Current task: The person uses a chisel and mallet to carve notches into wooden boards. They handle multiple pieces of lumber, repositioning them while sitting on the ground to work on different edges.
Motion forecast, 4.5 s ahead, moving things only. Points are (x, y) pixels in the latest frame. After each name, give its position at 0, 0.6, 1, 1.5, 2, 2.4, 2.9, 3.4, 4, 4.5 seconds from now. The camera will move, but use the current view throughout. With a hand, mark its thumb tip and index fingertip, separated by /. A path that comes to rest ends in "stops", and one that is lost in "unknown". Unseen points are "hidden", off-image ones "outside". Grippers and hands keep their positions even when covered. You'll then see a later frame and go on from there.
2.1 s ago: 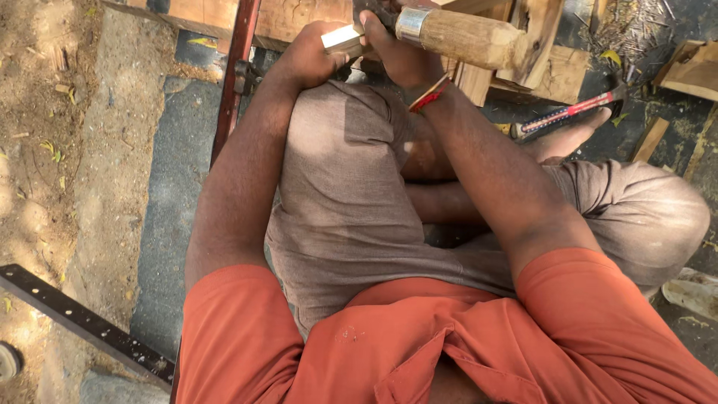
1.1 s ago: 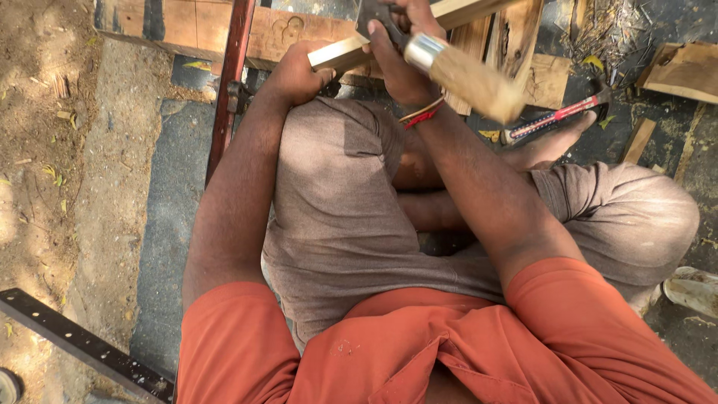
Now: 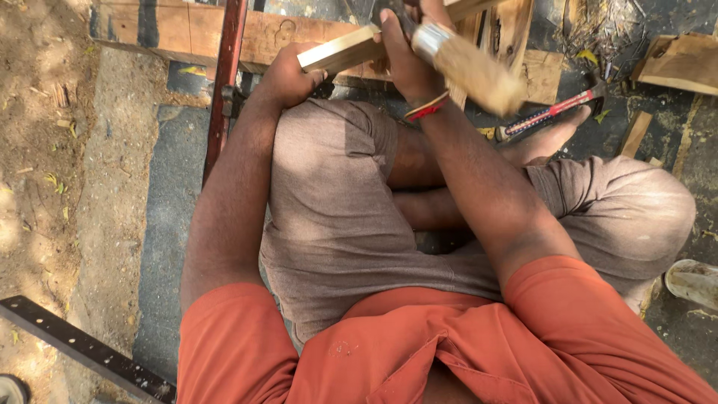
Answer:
wide chisel with wooden handle: (440, 49) (414, 63) (401, 85) (398, 78) (399, 70) (413, 79) (422, 71) (422, 57) (432, 67) (430, 69)
long pale wooden board: (462, 6) (445, 13) (447, 14) (442, 13) (435, 18) (447, 10) (445, 15) (440, 18) (456, 8) (457, 7)
right hand: (384, 12)/(392, 3) (360, 26)/(368, 10) (338, 43)/(342, 19) (337, 39)/(345, 12) (347, 37)/(354, 15) (353, 33)/(360, 10) (368, 33)/(371, 23) (368, 27)/(376, 10) (375, 23)/(381, 4) (378, 26)/(385, 2)

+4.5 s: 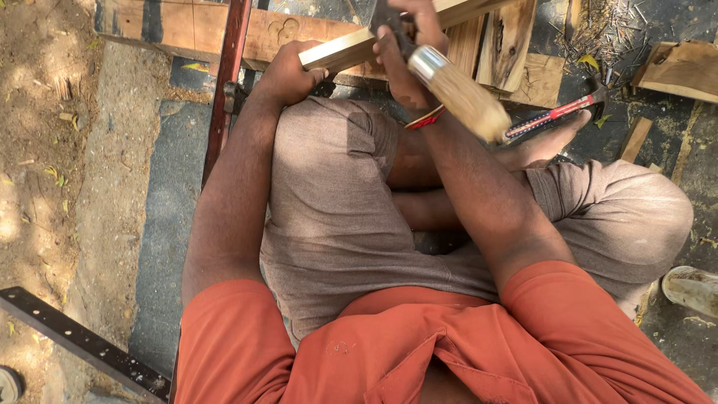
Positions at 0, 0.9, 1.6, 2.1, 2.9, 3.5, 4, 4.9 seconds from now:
wide chisel with wooden handle: (434, 71) (432, 60) (427, 58) (445, 46) outside (450, 7) (457, 38) (438, 26)
long pale wooden board: (462, 10) (459, 8) (454, 2) outside (369, 21) (369, 12) (360, 27) (355, 24)
left hand: (326, 71)/(328, 55) (326, 70)/(324, 52) (322, 68)/(321, 48) (320, 64)/(320, 45) (334, 45)/(325, 17) (334, 20)/(331, 12) (330, 46)/(319, 27) (330, 44)/(320, 20)
right hand: (383, 27)/(391, 3) (370, 20)/(378, 5) (363, 17)/(372, 5) (380, 7)/(385, 4) (404, 0)/(397, 7) outside outside/(382, 17) (386, 5)/(381, 20)

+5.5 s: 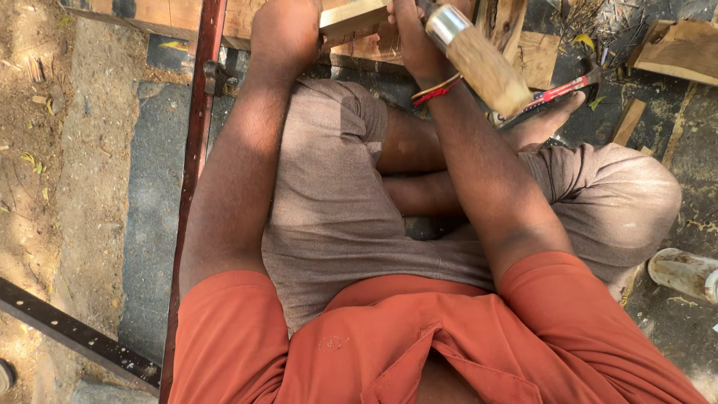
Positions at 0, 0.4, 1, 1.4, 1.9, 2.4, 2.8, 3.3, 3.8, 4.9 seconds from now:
wide chisel with wooden handle: (455, 36) (466, 18) (635, 127) (637, 222) (628, 329) outside outside outside (490, 141) (424, 148)
long pale wooden board: (365, 16) (371, 8) (570, 31) outside outside outside outside outside outside outside
left hand: (322, 34)/(311, 14) (314, 24)/(307, 6) (349, 83)/(343, 79) (334, 75)/(328, 59) (327, 57)/(325, 42) (323, 31)/(318, 8) (332, 46)/(328, 26) (331, 60)/(324, 35) (327, 60)/(320, 32) (330, 61)/(327, 20)
right hand: outside/(391, 9) outside (550, 122)/(540, 123) (570, 202)/(552, 196) (571, 301)/(536, 278) outside (594, 371)/(570, 341) (626, 302)/(599, 278) (501, 144)/(495, 136) (466, 151)/(471, 138)

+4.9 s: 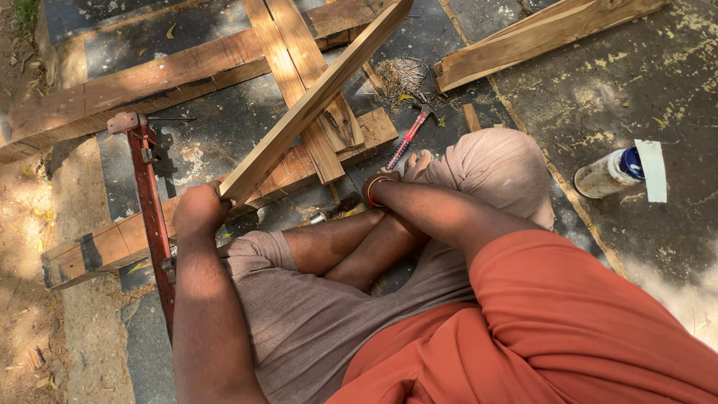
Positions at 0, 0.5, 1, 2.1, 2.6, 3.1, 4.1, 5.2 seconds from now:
long pale wooden board: (316, 99) (303, 125) (292, 131) (302, 130) (297, 135) (305, 141) (330, 93) (316, 47)
wooden plank with a dark knot: (307, 56) (307, 56) (307, 56) (335, 109) (348, 124) (300, 55) stops
left hand: (233, 204)/(222, 185) (239, 204)/(227, 190) (239, 198)/(232, 179) (239, 203)/(230, 184) (234, 207)/(223, 187) (236, 201)/(225, 187) (246, 183)/(238, 168) (210, 164)/(203, 148)
right hand: (377, 209)/(377, 199) (370, 208)/(372, 201) (366, 189)/(369, 184) (330, 146)/(356, 113) (363, 135)/(360, 110) (403, 117)/(408, 95) (350, 59)/(338, 1) outside

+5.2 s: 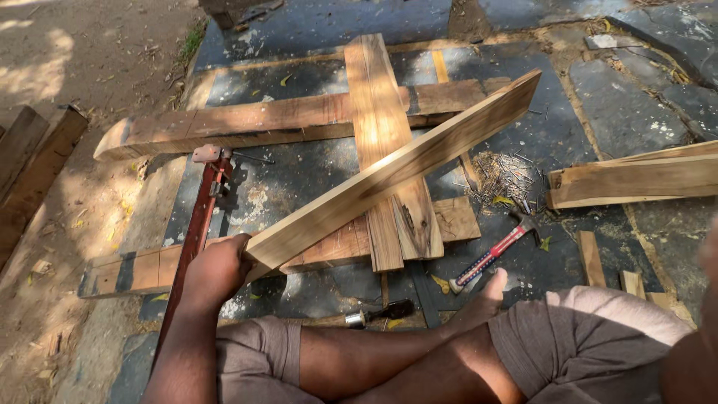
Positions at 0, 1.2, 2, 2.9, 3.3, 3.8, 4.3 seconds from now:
wide chisel with wooden handle: (352, 321) (352, 321) (352, 321) (355, 349) (485, 262) (362, 225) (289, 244)
long pale wooden board: (398, 168) (401, 203) (397, 216) (391, 213) (398, 222) (405, 214) (393, 219)
left hand: (248, 259)/(249, 240) (253, 300)/(251, 282) (257, 308)/(247, 286) (270, 298)/(253, 284) (264, 304)/(252, 285) (268, 304)/(257, 287) (267, 300)/(258, 285)
right hand: (379, 103)/(395, 47) (464, 324)/(462, 231) (510, 325)/(505, 310) (382, 354)/(375, 343) (403, 267)/(397, 254) (313, 271)/(306, 256) (250, 285)/(245, 272)

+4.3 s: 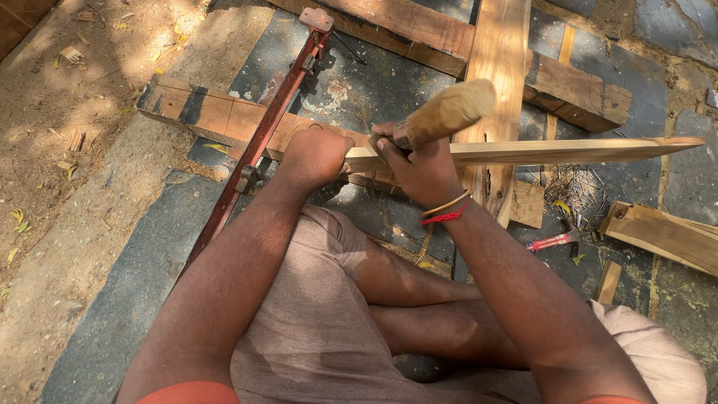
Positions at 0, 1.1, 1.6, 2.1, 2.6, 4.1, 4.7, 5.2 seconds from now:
wide chisel with wooden handle: (424, 126) (639, 256) (656, 280) (682, 296) (577, 252) (341, 110) (366, 110) (374, 105)
long pale wooden board: (510, 153) (507, 161) (474, 142) (446, 126) (439, 129) (440, 126) (455, 128) (461, 130)
left hand: (346, 169)/(342, 152) (339, 153)/(341, 146) unknown
right hand: (379, 144)/(378, 130) (532, 211)/(529, 201) (592, 284)/(593, 253) (569, 234)/(566, 203) (501, 225)/(496, 200) (295, 92)/(291, 67) (326, 102)/(320, 78) (330, 94)/(326, 72)

